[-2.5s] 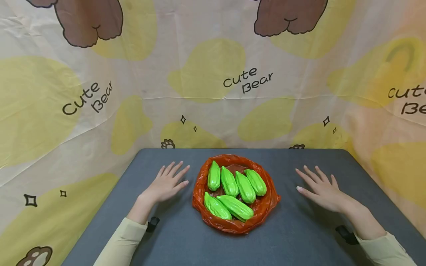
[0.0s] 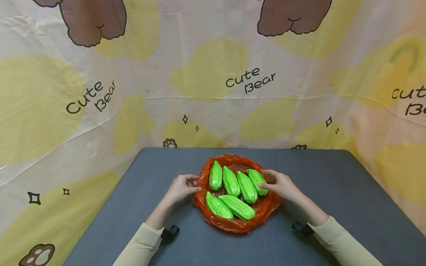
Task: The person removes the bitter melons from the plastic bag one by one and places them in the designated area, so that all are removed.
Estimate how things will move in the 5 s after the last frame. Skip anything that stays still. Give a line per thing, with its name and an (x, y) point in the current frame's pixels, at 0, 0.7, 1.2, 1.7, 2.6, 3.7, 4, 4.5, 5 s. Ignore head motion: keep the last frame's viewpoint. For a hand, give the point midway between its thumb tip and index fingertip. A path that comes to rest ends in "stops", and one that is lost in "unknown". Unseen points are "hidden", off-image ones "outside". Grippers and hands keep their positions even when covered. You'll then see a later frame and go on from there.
green bitter melon: (258, 182) (258, 181) (258, 182) (258, 182) (264, 173) (280, 168) (284, 168) (288, 168) (289, 171)
right hand: (258, 179) (256, 180) (256, 182) (257, 182) (263, 173) (280, 167) (284, 167) (288, 168) (290, 171)

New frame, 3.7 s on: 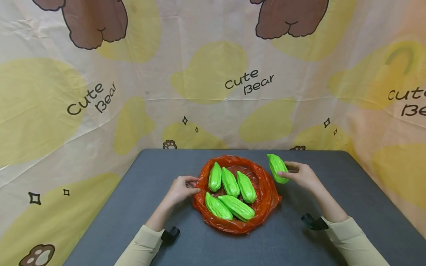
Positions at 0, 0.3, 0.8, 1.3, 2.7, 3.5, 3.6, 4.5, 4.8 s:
green bitter melon: (278, 168) (282, 168) (286, 169) (288, 171) (291, 175) stops
right hand: (279, 168) (283, 168) (287, 168) (288, 171) (291, 175) stops

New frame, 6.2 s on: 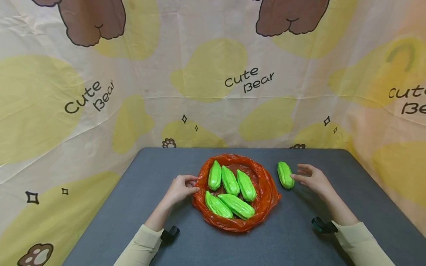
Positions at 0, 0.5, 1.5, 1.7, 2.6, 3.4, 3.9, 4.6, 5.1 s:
right hand: (292, 170) (285, 168) (257, 172) (253, 174) (248, 180) (245, 185) (246, 185) (247, 185) (250, 181)

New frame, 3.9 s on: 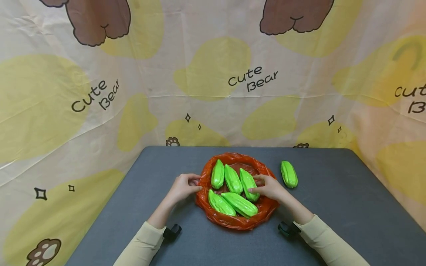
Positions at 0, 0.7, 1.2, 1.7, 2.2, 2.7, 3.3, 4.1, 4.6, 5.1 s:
green bitter melon: (249, 185) (251, 184) (253, 181) (258, 179) (265, 176) (274, 172) (285, 168) (299, 166) (304, 168) (306, 170)
right hand: (249, 184) (250, 183) (253, 180) (258, 178) (265, 174) (274, 171) (285, 167) (300, 166) (305, 167) (308, 170)

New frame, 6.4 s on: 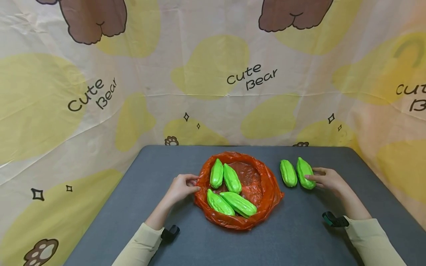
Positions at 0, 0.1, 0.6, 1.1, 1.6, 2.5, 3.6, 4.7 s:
right hand: (308, 174) (308, 174) (307, 174) (307, 173) (307, 173) (308, 172) (314, 166) (285, 173)

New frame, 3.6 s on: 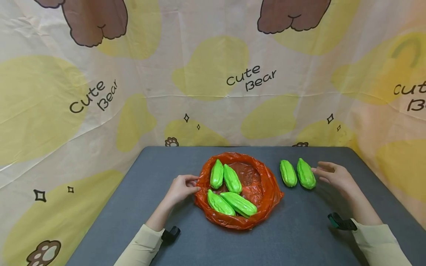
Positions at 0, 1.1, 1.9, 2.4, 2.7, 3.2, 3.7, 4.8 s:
right hand: (313, 166) (285, 173) (260, 183) (248, 190) (242, 195) (239, 201) (239, 204) (242, 199)

